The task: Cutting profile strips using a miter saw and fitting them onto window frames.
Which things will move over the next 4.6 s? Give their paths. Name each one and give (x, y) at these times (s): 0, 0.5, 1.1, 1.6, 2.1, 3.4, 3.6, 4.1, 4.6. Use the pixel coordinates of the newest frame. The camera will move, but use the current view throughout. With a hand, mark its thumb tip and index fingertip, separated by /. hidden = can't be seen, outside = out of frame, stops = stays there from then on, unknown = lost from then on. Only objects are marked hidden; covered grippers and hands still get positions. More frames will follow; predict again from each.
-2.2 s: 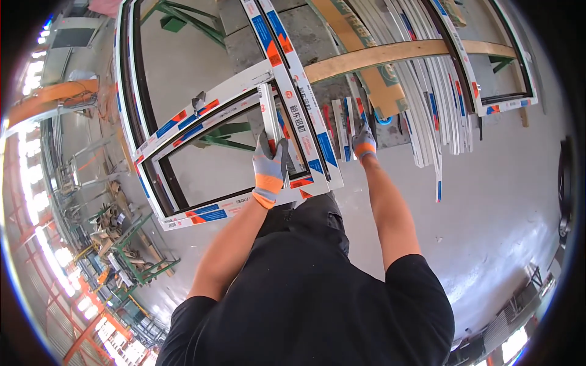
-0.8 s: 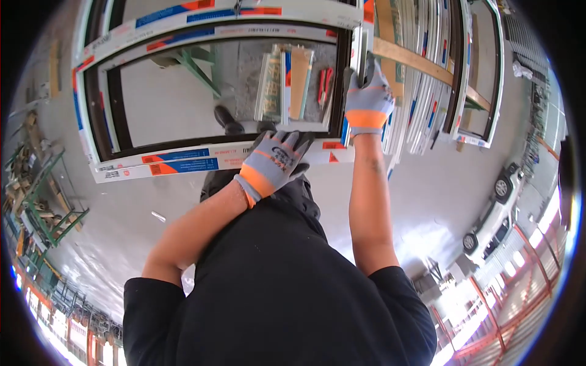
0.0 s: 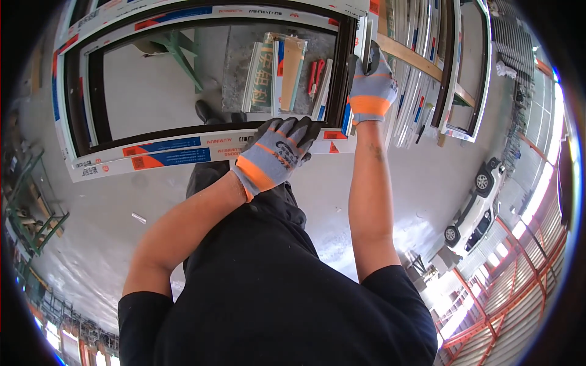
short white profile strip: (363, 59) (421, 83) (89, 230) (59, 246) (41, 251) (23, 242) stops
left hand: (305, 155)/(315, 126) (315, 143)/(318, 127) (93, 239)/(86, 231) (63, 257)/(62, 253) (50, 262)/(49, 260) (27, 247)/(26, 244) stops
right hand: (357, 56)/(373, 46) (359, 60)/(364, 42) (90, 232)/(88, 219) (57, 244)/(55, 233) (32, 242)/(30, 236) unknown

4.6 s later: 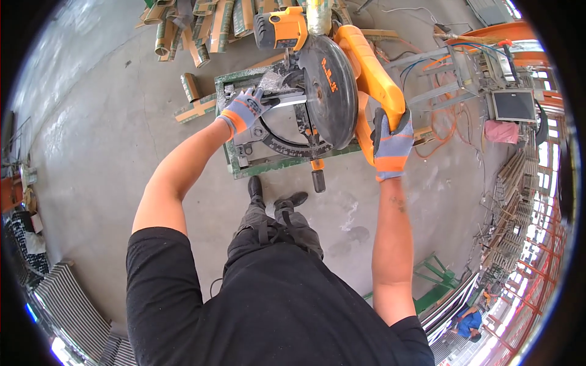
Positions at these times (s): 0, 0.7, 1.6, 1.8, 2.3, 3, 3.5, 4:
short white profile strip: (281, 101) (279, 101) (252, 99) (269, 94) (242, 100) (322, 277) (358, 330) (358, 358)
orange miter saw head with handle and blade guard: (333, 90) (329, 89) (315, 92) (335, 89) (332, 24) (410, 110) hidden hidden
left hand: (259, 109)/(269, 105) (256, 107)/(267, 103) (245, 105)/(257, 96) (252, 102)/(264, 92) (217, 109)/(230, 99) (318, 274)/(326, 275) (370, 328)/(378, 328) (357, 358)/(360, 355)
right hand: (385, 112)/(392, 104) (376, 111)/(391, 100) (341, 128)/(364, 119) (355, 122)/(374, 114) outside (331, 301)/(325, 296) (348, 335)/(343, 332) (355, 359)/(352, 359)

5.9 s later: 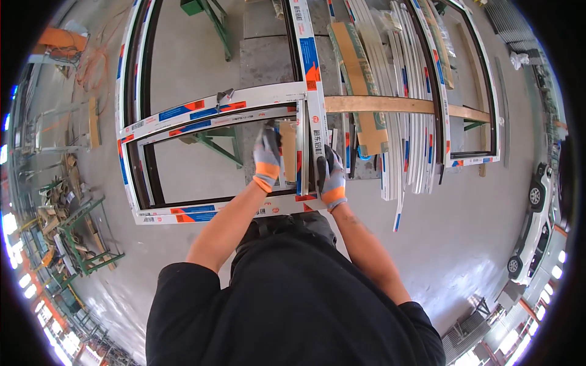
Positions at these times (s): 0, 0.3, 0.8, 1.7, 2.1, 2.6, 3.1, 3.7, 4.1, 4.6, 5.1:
short white profile strip: (305, 146) (304, 144) (310, 144) (299, 143) (303, 142) (313, 136) (314, 137) (314, 134) (312, 137) (303, 137) (306, 139)
mallet with metal shaft and black grip: hidden hidden hidden (346, 150) (350, 166) (342, 113) (345, 112) (319, 127) (341, 134) (323, 220) (318, 216)
left hand: (280, 140)/(284, 131) (290, 134)/(293, 126) (308, 129)/(307, 131) (304, 148)/(302, 136) (306, 145)/(298, 139) (320, 142)/(306, 139) (325, 142)/(306, 136) (328, 146)/(303, 137) (323, 146)/(301, 140) (304, 138)/(310, 134) (303, 132)/(309, 129)
right hand: (316, 156)/(320, 144) (322, 158)/(325, 147) (326, 155)/(328, 147) (339, 166)/(345, 164) (351, 182)/(351, 183) (352, 145)/(352, 137) (362, 145)/(368, 123) (352, 114)/(358, 99) (357, 154)/(362, 146) (341, 238)/(344, 233) (328, 240)/(332, 234)

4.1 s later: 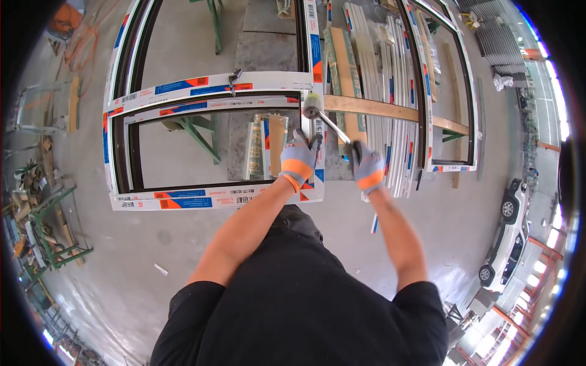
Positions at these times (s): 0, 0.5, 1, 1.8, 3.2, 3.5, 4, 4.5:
short white profile strip: (307, 131) (296, 132) (304, 132) (302, 132) (316, 130) (326, 131) (309, 127) (304, 131)
mallet with metal shaft and black grip: (336, 130) (311, 213) (305, 209) (288, 208) (285, 202) (273, 201) (296, 198) (322, 115)
left hand: (318, 140)/(295, 133) (296, 133)/(302, 130) (299, 125)/(304, 123) (302, 133)/(304, 133) (317, 135)/(318, 138) (310, 106)/(313, 111) (303, 85)/(302, 90) (299, 81)/(299, 87)
right hand: (350, 149)/(354, 143) (331, 231)/(334, 226) (318, 232)/(322, 227) (302, 229)/(307, 225) (304, 224)/(303, 222) (298, 221)/(297, 219) (304, 221)/(301, 218) (335, 150)/(339, 141)

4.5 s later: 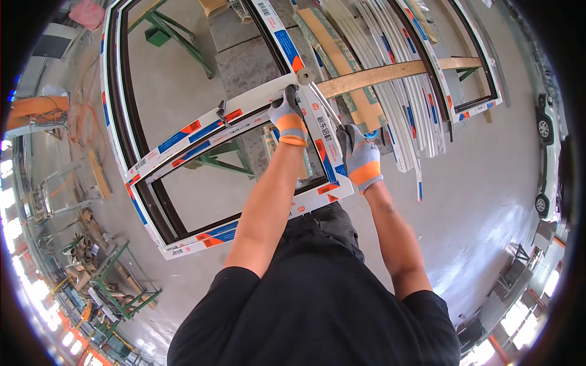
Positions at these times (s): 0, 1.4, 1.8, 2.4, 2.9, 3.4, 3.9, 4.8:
short white profile strip with blue and red film: (342, 128) (342, 128) (339, 131) (359, 152) (189, 247) (162, 201) (168, 202) (169, 198)
mallet with metal shaft and black grip: (327, 107) (357, 155) (361, 152) hidden hidden hidden hidden hidden
left hand: (289, 85)/(292, 89) (274, 118)/(276, 119) (268, 202)/(267, 196) (296, 207)/(283, 191) (202, 272)/(193, 268) (219, 250)/(209, 237) (217, 232)/(218, 226) (213, 247)/(208, 236)
right hand: (350, 142)/(351, 130) (359, 159)/(364, 156) (336, 165)/(340, 166) (362, 186)/(361, 176) (209, 253)/(205, 241) (159, 199)/(164, 206) (166, 194)/(167, 198) (162, 199)/(170, 198)

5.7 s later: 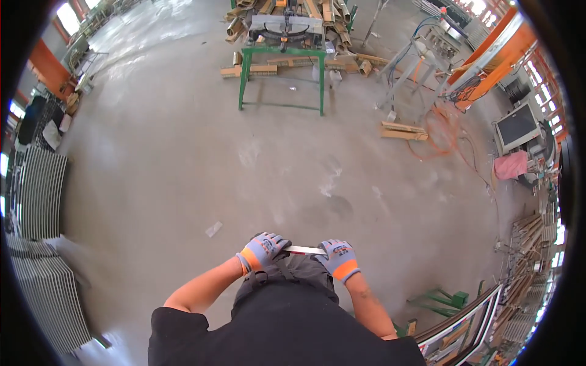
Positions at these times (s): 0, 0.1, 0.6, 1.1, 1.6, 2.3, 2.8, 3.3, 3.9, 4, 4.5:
short white profile strip with blue and red film: (303, 250) (300, 224) (254, 97) (258, 37) (273, 31) (278, 28) stops
orange miter saw head with handle and blade guard: outside outside outside outside outside (298, 1) (298, 10) stops
left hand: (287, 254)/(289, 244) (282, 225)/(284, 216) (245, 103)/(243, 99) (248, 41)/(248, 37) (259, 33)/(267, 32) (267, 28)/(275, 29) stops
right hand: (317, 255)/(323, 248) (312, 234)/(318, 227) (315, 108)/(321, 106) (333, 36)/(336, 34) outside outside outside outside (309, 4)/(313, 3) (309, 3)/(312, 2) outside

